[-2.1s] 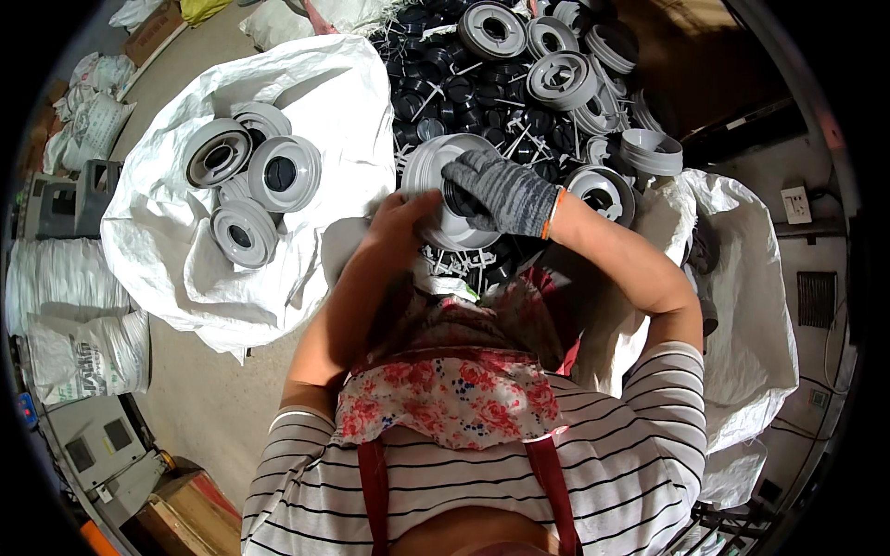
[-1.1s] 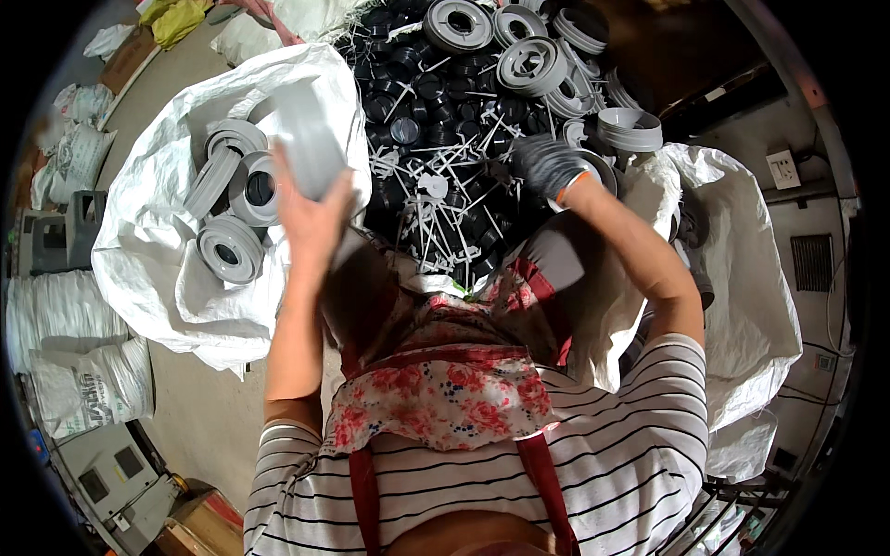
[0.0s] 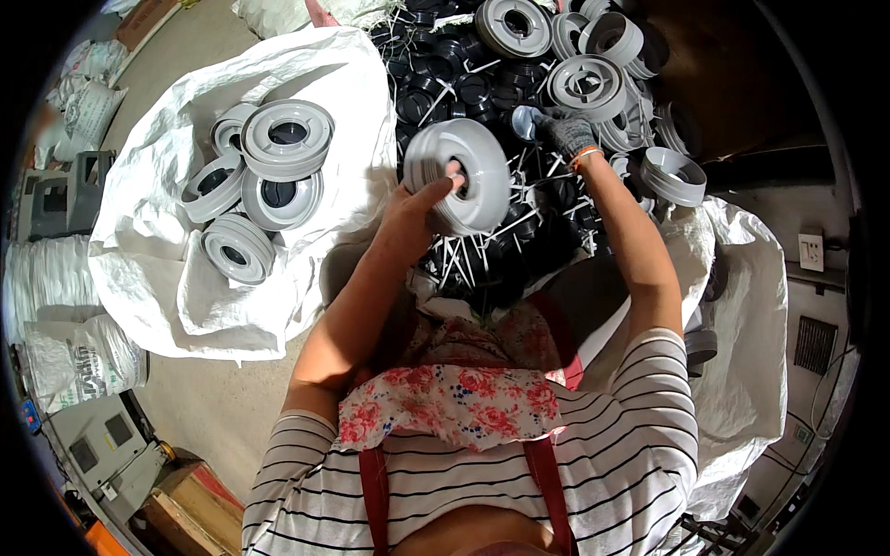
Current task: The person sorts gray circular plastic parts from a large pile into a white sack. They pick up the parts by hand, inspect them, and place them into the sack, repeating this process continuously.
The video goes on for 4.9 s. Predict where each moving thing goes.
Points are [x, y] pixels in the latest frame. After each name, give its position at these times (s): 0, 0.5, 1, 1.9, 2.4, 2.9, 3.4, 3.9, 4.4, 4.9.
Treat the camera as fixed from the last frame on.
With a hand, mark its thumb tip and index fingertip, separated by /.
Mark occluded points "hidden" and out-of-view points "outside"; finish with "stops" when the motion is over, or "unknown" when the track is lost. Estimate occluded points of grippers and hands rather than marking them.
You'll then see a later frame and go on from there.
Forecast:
gray plastic wheel: [458, 175] [460, 206] [469, 235] [369, 157] [210, 185] stops
gray plastic wheel: [585, 86] [585, 86] [585, 86] [585, 86] [513, 120] [424, 167] [455, 185] [449, 195] [315, 144] [225, 124]
black plastic cap: [527, 122] [475, 209] [482, 244] hidden hidden hidden hidden hidden hidden hidden
black plastic cap: hidden hidden hidden hidden hidden [482, 129] [470, 186] [473, 202] hidden hidden
left hand: [450, 183]/[458, 172] [449, 231]/[456, 229] [453, 251]/[461, 247] [391, 219]/[346, 182] [459, 236]/[460, 171] [453, 204]/[427, 177] [443, 208]/[444, 203] [452, 231]/[451, 229] [353, 197]/[294, 166] [273, 162]/[234, 154]
right hand: [534, 122]/[537, 118] [474, 243]/[480, 174] [489, 268]/[465, 210] [457, 175]/[465, 180] [545, 161]/[527, 136] [479, 153]/[480, 131] [466, 192]/[468, 155] [470, 228]/[464, 187] [446, 168]/[464, 153] [502, 61]/[509, 34]

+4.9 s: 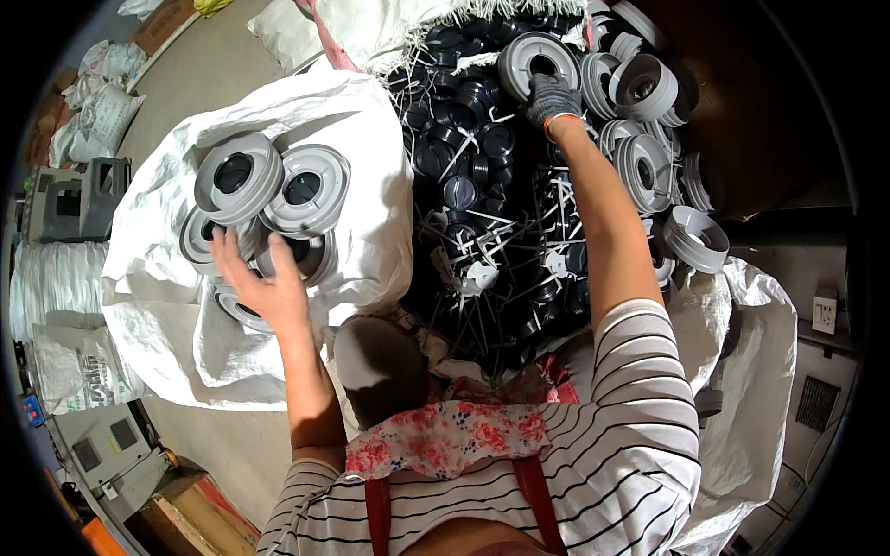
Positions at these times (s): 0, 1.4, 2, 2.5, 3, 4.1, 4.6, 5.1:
gray plastic wheel: [538, 67] [458, 234] [461, 275] [444, 248] [263, 186] hidden hidden hidden
black plastic cap: hidden [476, 233] [476, 309] hidden hidden hidden hidden hidden
white woven sack: [259, 240] [259, 240] [259, 240] [259, 240] [256, 249] [214, 250] [219, 229] [219, 229]
left hand: [283, 235]/[242, 224] [454, 271]/[463, 256] [453, 353]/[454, 356] [426, 367]/[375, 327] [186, 360]/[161, 372] [81, 343]/[80, 324] [309, 351]/[274, 312] [507, 261]/[517, 241]
right hand: [525, 106]/[534, 76] [475, 262]/[483, 197] [475, 343]/[468, 293] [440, 283]/[417, 273] [354, 198]/[409, 163] [326, 164]/[353, 139] [602, 164]/[619, 155] [671, 142]/[681, 141]

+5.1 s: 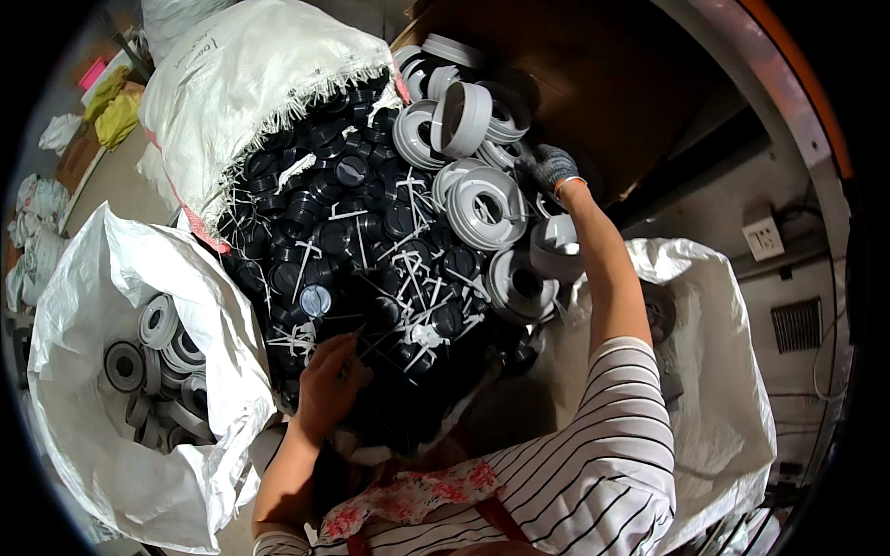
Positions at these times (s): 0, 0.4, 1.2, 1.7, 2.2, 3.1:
gray plastic wheel: [487, 208] [411, 227] [317, 314] [317, 314] [317, 314] hidden
gray plastic wheel: [535, 174] [459, 261] [362, 387] stops
gray plastic wheel: hidden [472, 174] [438, 406] stops
gray plastic wheel: [421, 133] [421, 133] [438, 135] [376, 248] [411, 280] [411, 280]
gray plastic wheel: hidden hidden [487, 180] [429, 182] [484, 177] hidden
gray plastic wheel: [462, 120] [462, 120] [479, 163] [489, 192] [338, 347] [244, 315]
gray plastic wheel: [571, 182] [571, 182] [571, 182] [571, 182] [569, 180] [414, 199]
left hand: [351, 360]/[351, 342] [324, 340]/[319, 321] [297, 358]/[289, 332] [288, 348]/[276, 325] [289, 335]/[282, 316] [267, 341]/[240, 326]
right hand: [521, 161]/[537, 153] [454, 208]/[471, 175] [447, 127]/[477, 96] [383, 229]/[389, 204] [542, 186]/[553, 170] [405, 300]/[404, 238]

